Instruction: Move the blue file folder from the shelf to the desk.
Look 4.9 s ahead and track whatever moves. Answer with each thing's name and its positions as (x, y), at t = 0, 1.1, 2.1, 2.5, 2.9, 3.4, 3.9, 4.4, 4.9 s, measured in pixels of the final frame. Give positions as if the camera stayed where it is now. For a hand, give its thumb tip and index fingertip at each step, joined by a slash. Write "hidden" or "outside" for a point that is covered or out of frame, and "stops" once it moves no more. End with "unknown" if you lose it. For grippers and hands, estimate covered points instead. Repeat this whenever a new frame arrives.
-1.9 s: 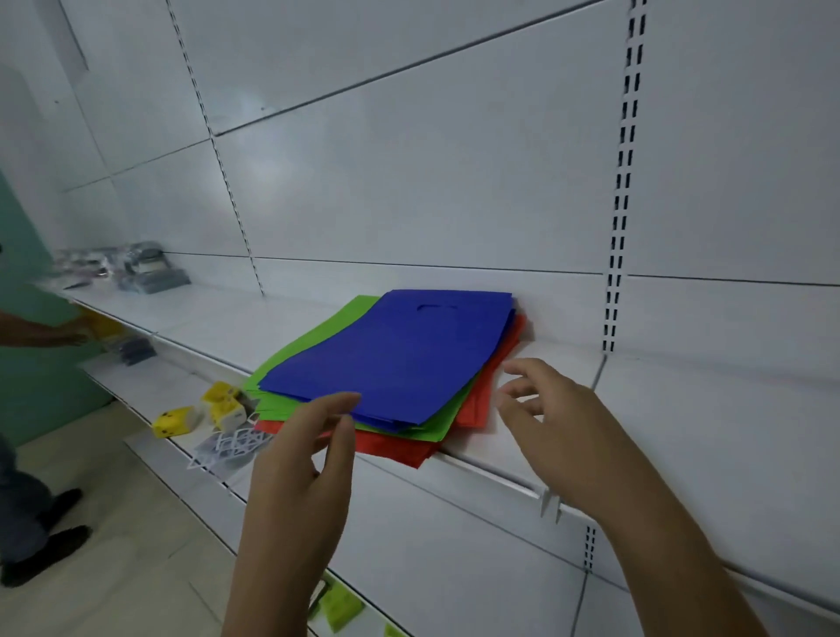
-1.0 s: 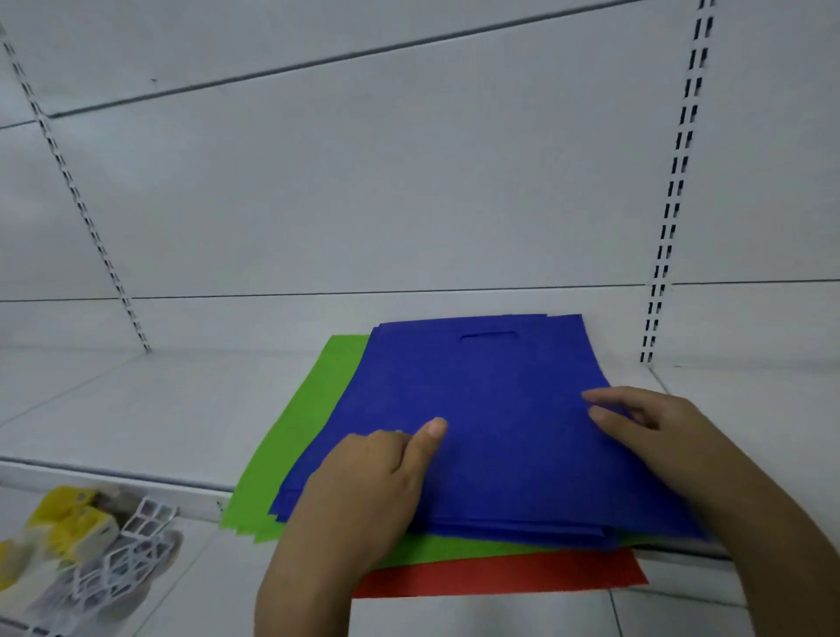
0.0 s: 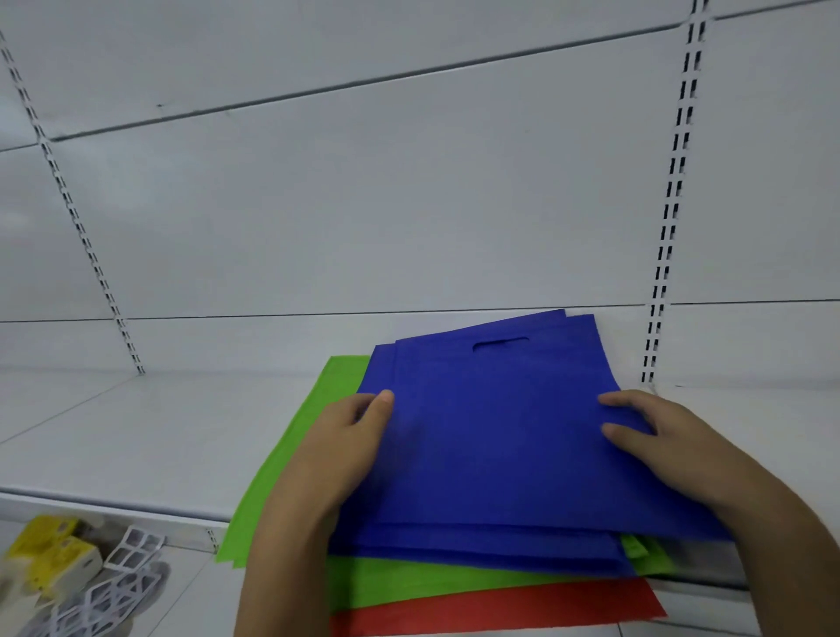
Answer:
bunch of blue fabric bags: (501, 427) (550, 459) hidden hidden hidden hidden outside hidden hidden
left hand: (388, 389)/(399, 410) (444, 426)/(473, 368) unknown
right hand: (602, 423)/(592, 397) (647, 447)/(633, 393) unknown

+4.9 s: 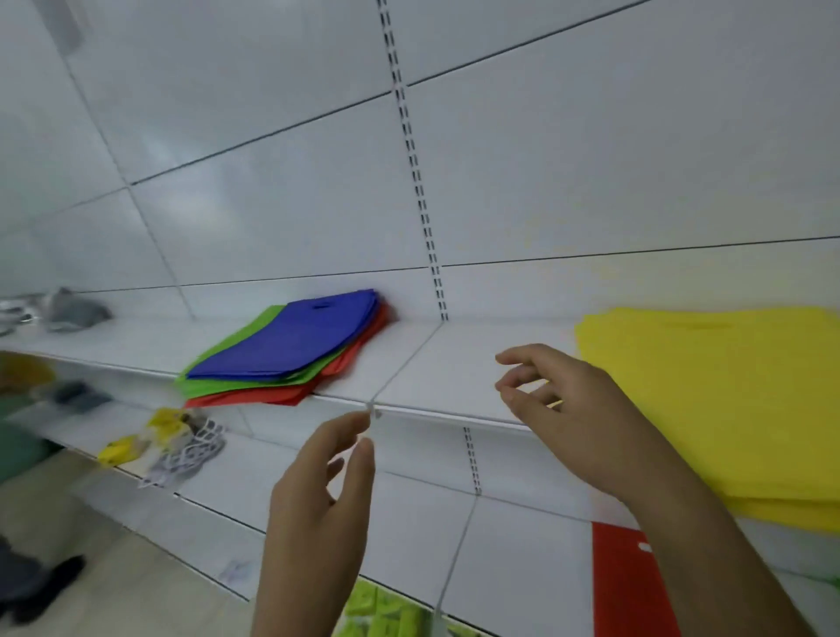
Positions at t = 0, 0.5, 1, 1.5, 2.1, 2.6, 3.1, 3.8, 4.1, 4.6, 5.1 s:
bunch of blue fabric bags: (295, 338) (295, 338) (295, 338) (336, 372) (352, 370) (353, 360) (334, 376) (304, 367) (302, 378) (401, 505) outside
left hand: (364, 443)/(380, 417) (175, 450)/(179, 424) (193, 342)/(201, 330) (243, 341)/(239, 339) (235, 338)/(240, 329) (240, 336)/(251, 323) (231, 322)/(241, 316) (229, 337)/(235, 325) (234, 342)/(228, 330) (349, 429)/(328, 428) outside
right hand: (504, 388)/(492, 365) (303, 376)/(300, 363) (286, 335)/(283, 328) (318, 338)/(325, 332) (329, 341)/(333, 330) (337, 337)/(325, 327) (334, 345)/(322, 331) (290, 336)/(282, 317) (292, 355)/(285, 333) (403, 553)/(397, 499) unknown

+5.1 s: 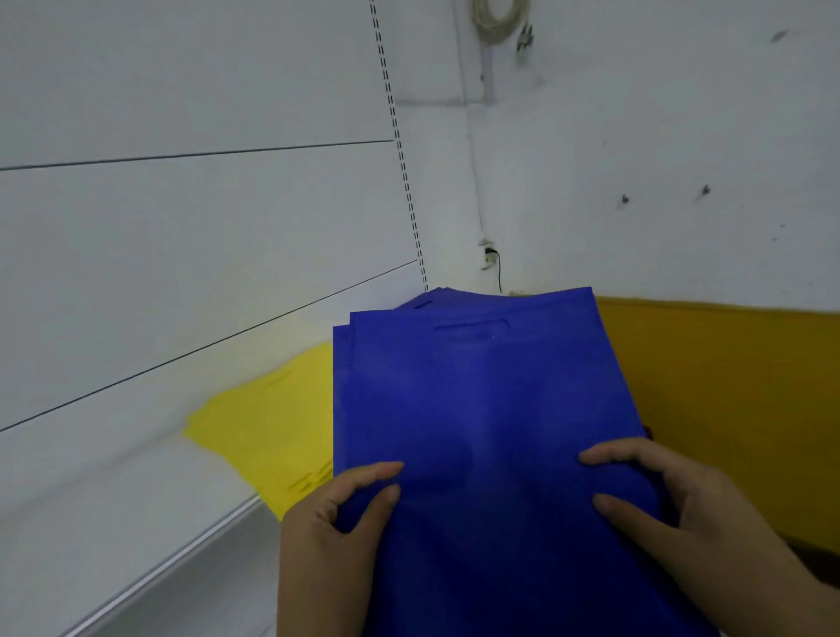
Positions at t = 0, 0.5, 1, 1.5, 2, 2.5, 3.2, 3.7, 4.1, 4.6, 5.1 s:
bunch of blue fabric bags: (492, 473) (462, 384) (452, 340) (473, 327) (465, 334) (461, 328) (386, 324) stops
left hand: (399, 489)/(410, 469) (398, 371)/(404, 360) (416, 349)/(412, 327) (459, 314)/(449, 305) (449, 319)/(429, 318) (442, 303)/(423, 300) (219, 486)/(228, 463) unknown
right hand: (583, 499)/(574, 446) (513, 359)/(500, 341) (492, 306)/(482, 293) (498, 283)/(491, 276) (493, 299)/(481, 287) (486, 285)/(475, 275) (303, 404)/(286, 399) outside outside outside outside

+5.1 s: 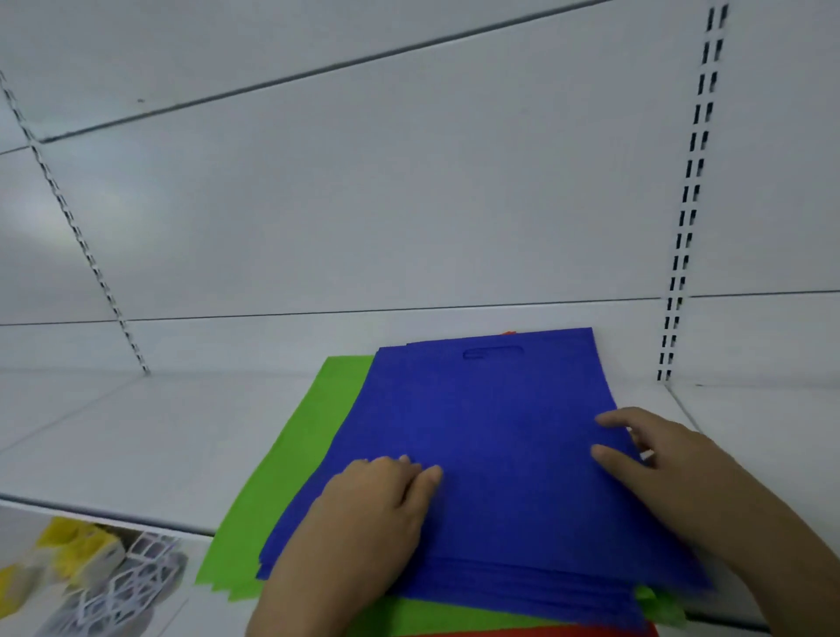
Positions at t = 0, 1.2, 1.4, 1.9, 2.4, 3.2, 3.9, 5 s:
bunch of blue fabric bags: (505, 453) (491, 459) (488, 454) (494, 451) (754, 557) hidden hidden hidden
left hand: (439, 455)/(417, 487) (363, 406)/(357, 393) (384, 416)/(389, 400) (398, 447)/(431, 422) (576, 528)/(629, 497) unknown
right hand: (589, 447)/(588, 420) (582, 446)/(561, 421) (581, 439)/(558, 412) (594, 452)/(575, 416) outside unknown

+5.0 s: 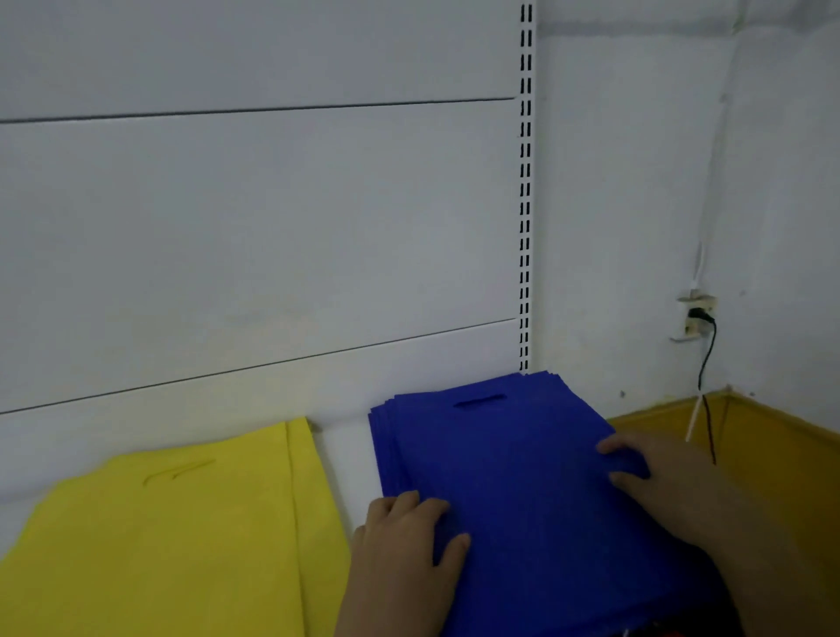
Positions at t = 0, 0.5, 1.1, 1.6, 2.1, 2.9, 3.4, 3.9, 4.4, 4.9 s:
bunch of blue fabric bags: (518, 493) (520, 504) (463, 504) stops
left hand: (468, 510)/(453, 471) (466, 512)/(440, 468) outside unknown
right hand: (606, 473)/(592, 446) (589, 461)/(581, 444) (353, 538)/(357, 497) outside outside outside outside outside outside outside

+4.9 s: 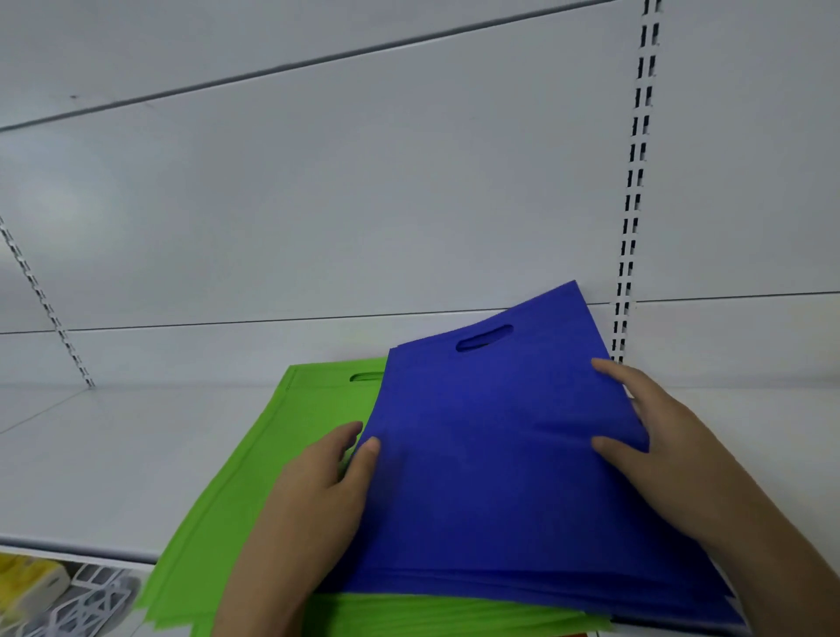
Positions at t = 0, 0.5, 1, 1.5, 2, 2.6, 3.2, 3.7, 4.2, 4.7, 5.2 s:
bunch of blue fabric bags: (505, 453) (506, 438) (484, 481) (463, 473) (507, 506) hidden hidden hidden hidden outside hidden
left hand: (373, 434)/(365, 405) (371, 428)/(378, 411) (377, 467)/(385, 412) (348, 470)/(353, 387) (377, 524)/(391, 465) unknown
right hand: (590, 435)/(586, 357) (612, 416)/(600, 347) (578, 455)/(580, 379) (563, 468)/(554, 409) (656, 511)/(635, 428) unknown

